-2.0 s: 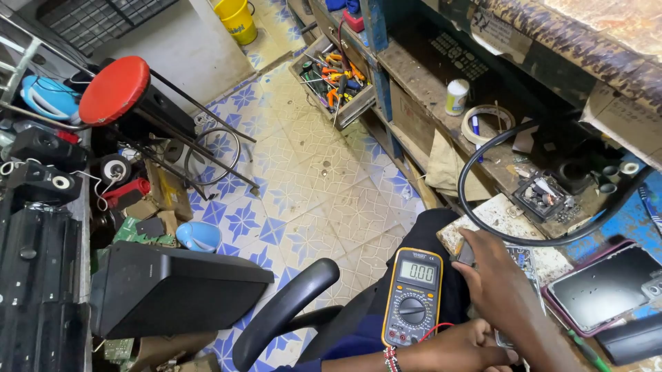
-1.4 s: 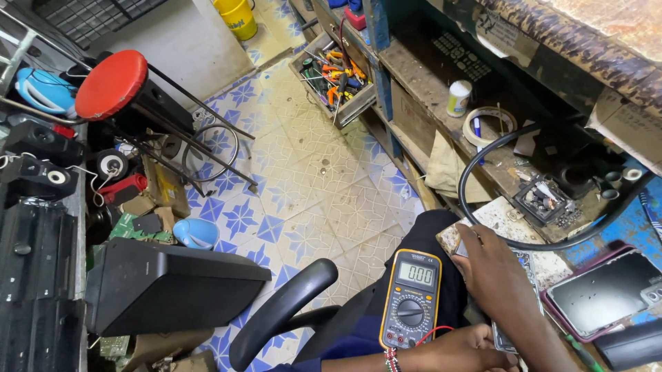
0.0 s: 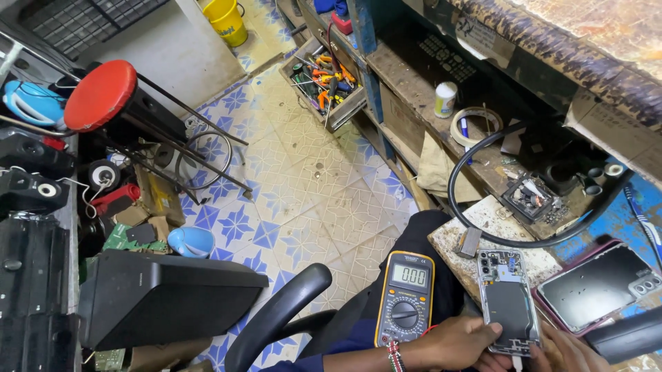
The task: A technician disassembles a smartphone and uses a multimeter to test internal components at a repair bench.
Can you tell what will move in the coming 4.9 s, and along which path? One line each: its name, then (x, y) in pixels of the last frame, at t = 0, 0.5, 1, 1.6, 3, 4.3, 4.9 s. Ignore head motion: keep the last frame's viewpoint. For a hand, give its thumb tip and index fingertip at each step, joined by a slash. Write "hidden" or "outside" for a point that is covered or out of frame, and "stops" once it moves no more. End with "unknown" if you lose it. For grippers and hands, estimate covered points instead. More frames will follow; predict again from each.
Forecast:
opened smartphone with exposed board: (508, 302) (508, 316) (508, 319) (516, 333) (534, 297) (519, 318) (519, 326)
white charging cable: (517, 365) outside outside outside outside outside outside
left hand: (501, 326)/(505, 355) (499, 335)/(504, 364) (500, 336)/(503, 363) (512, 364)/outside (540, 337)/(532, 287) (504, 308)/(549, 325) (508, 312)/(557, 335)
right hand: (531, 339)/(539, 319) (542, 357)/(551, 338) (542, 349)/(524, 334) (547, 364)/(525, 340) outside/(563, 371) outside outside

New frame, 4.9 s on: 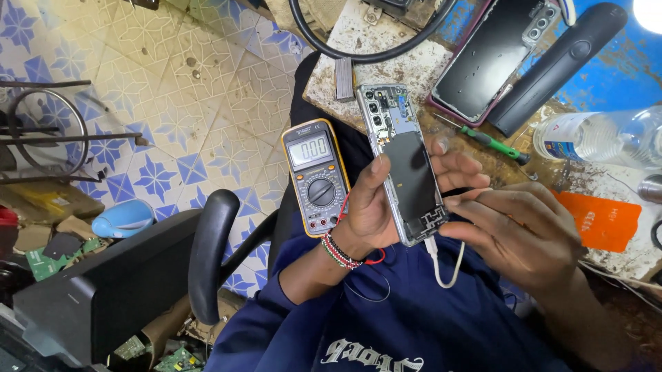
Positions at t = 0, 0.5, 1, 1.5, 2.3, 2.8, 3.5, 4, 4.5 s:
opened smartphone with exposed board: (403, 165) (415, 170) (408, 163) (395, 162) (398, 163) (395, 153) (396, 137) (404, 136) (399, 133)
white charging cable: (444, 284) (432, 280) (460, 276) (463, 273) (469, 266) (462, 248) (438, 233) (437, 205) (437, 205)
left hand: (384, 159)/(442, 156) (394, 166)/(459, 159) (390, 149)/(446, 144) (364, 146)/(428, 138) (394, 165)/(423, 143) (412, 159)/(415, 131) (426, 150)/(407, 137) (431, 150)/(411, 134) (436, 153)/(406, 148)
right hand: (441, 228)/(454, 206) (449, 211)/(456, 211) (460, 204)/(476, 197) (442, 214)/(442, 199) (445, 218)/(447, 207) (468, 190)/(483, 174) (468, 190)/(450, 183) (445, 197)/(458, 188) (450, 194)/(461, 191)

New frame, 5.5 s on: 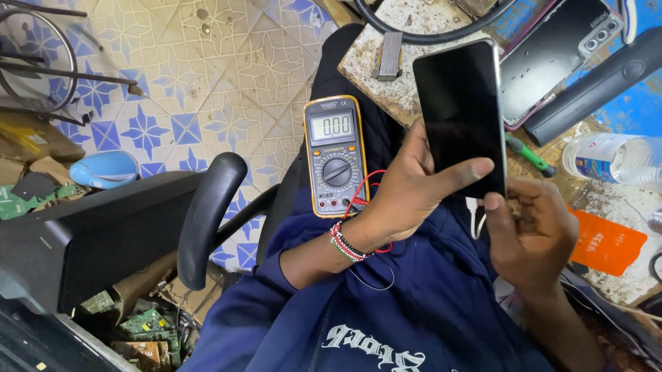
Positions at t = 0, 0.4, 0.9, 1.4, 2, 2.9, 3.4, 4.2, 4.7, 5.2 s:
opened smartphone with exposed board: (461, 118) (489, 108) (488, 110) (484, 111) (411, 150) (435, 119) (435, 142) (421, 162) (454, 151) (417, 146)
white charging cable: (475, 229) (477, 225) (472, 223) (473, 224) (445, 245) (444, 220) (443, 242) (433, 242) (438, 237) (426, 244)
green-handled screwdriver: (528, 154) (528, 154) (528, 154) (528, 154) (528, 154) (528, 154) (547, 133) (497, 226) (509, 211) (480, 187)
maroon-cased phone with dark back cover on top: (548, 60) (548, 60) (548, 60) (548, 60) (548, 60) (548, 60) (559, 67) (518, 81) stops
left hand: (482, 166)/(463, 126) (466, 154)/(475, 110) (462, 156)/(473, 112) (461, 155)/(467, 108) (428, 127)/(444, 104) (444, 72)/(476, 116) (457, 97)/(480, 88) (406, 111)/(452, 115) (412, 105)/(440, 93) (413, 99)/(468, 95)
right hand: (495, 194)/(502, 188) (508, 183)/(501, 178) (503, 186)/(497, 179) (499, 186)/(494, 170) (445, 236)/(446, 201) (511, 139)/(558, 104) (523, 139)/(551, 102) (467, 216)/(449, 181) (480, 196)/(470, 180) (489, 216)/(495, 176)

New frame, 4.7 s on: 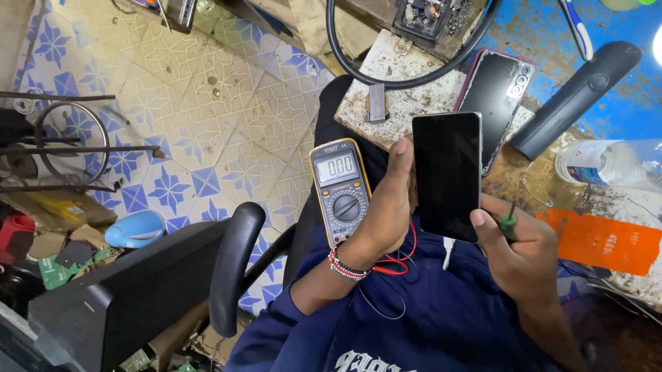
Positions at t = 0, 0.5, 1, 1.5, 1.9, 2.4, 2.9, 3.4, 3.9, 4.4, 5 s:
opened smartphone with exposed board: (447, 177) (413, 177) (417, 191) (418, 194) (418, 194) (421, 193) (426, 190) (430, 188) (432, 192) (436, 190) (444, 184)
white charging cable: (447, 256) (435, 264) (430, 263) (431, 262) (432, 260) (434, 256) (441, 257) (446, 258) (450, 265) (454, 265) (464, 269)
green-handled screwdriver: (507, 224) (473, 207) (476, 220) (475, 226) (479, 229) (481, 229) (484, 221) (490, 217) (496, 218) (502, 215) (539, 174)
left hand: (401, 144)/(426, 128) (401, 138)/(450, 127) (377, 145)/(462, 162) (378, 149)/(463, 166) (382, 151)/(466, 167) (399, 160)/(459, 168) (401, 146)/(463, 165) (403, 146)/(471, 160) (403, 146)/(474, 160) (407, 141)/(481, 156) (417, 124)/(493, 140)
right hand: (478, 213)/(467, 200) (488, 231)/(485, 195) (500, 247)/(510, 232) (492, 250)/(503, 231) (495, 252)/(507, 233) (503, 235)/(515, 250) (508, 245)/(517, 248) (525, 234)/(517, 212) (521, 237)/(521, 203) (520, 230)/(522, 213) (551, 188)/(555, 176)

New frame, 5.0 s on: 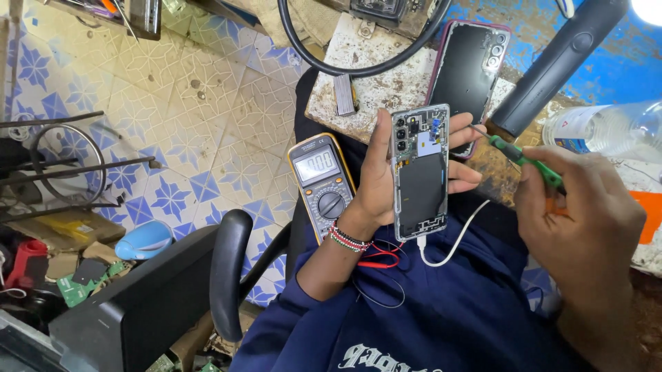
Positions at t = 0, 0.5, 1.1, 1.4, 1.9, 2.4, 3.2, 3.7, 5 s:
green-handled screwdriver: (513, 153) (506, 178) (471, 194) (474, 195) (470, 210) (468, 203) (465, 197) (464, 200) (512, 151)
left hand: (381, 112)/(468, 118) (380, 109)/(458, 105) (389, 118)/(467, 109) (390, 118)/(466, 110) (405, 131)/(468, 120) (392, 127)/(462, 114) (388, 127)/(459, 114) (389, 128)/(457, 116) (377, 110)/(468, 116)
right hand: (531, 165)/(533, 152) (533, 184)/(526, 168) (498, 207)/(496, 191) (500, 207)/(497, 188) (462, 233)/(496, 210) (486, 228)/(492, 202) (491, 220)/(492, 205) (501, 223)/(485, 195) (531, 158)/(532, 151)

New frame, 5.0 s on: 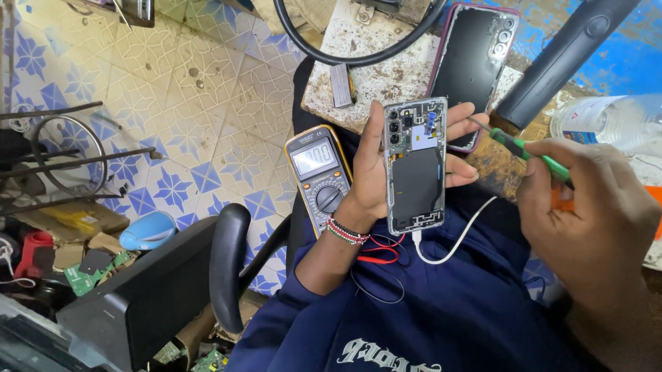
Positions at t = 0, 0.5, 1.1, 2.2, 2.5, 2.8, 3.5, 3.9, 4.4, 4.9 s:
green-handled screwdriver: (515, 147) (510, 169) (517, 181) (512, 189) (508, 189) (510, 190) (511, 191) (511, 194) (499, 187) (498, 177)
left hand: (373, 103)/(470, 109) (373, 100)/(471, 106) (365, 106)/(475, 114) (367, 121)/(474, 122) (373, 121)/(473, 118) (371, 118)/(474, 119) (371, 119)/(477, 121) (395, 146)/(477, 118) (376, 129)/(463, 115) (374, 124)/(462, 112)
right hand: (535, 155)/(536, 147) (534, 176)/(532, 164) (547, 198)/(544, 180) (539, 209)/(542, 186) (534, 211)/(532, 186) (534, 211)/(534, 189) (541, 213)/(539, 190) (537, 204)/(527, 209) (527, 204)/(535, 166) (506, 196)/(522, 169)

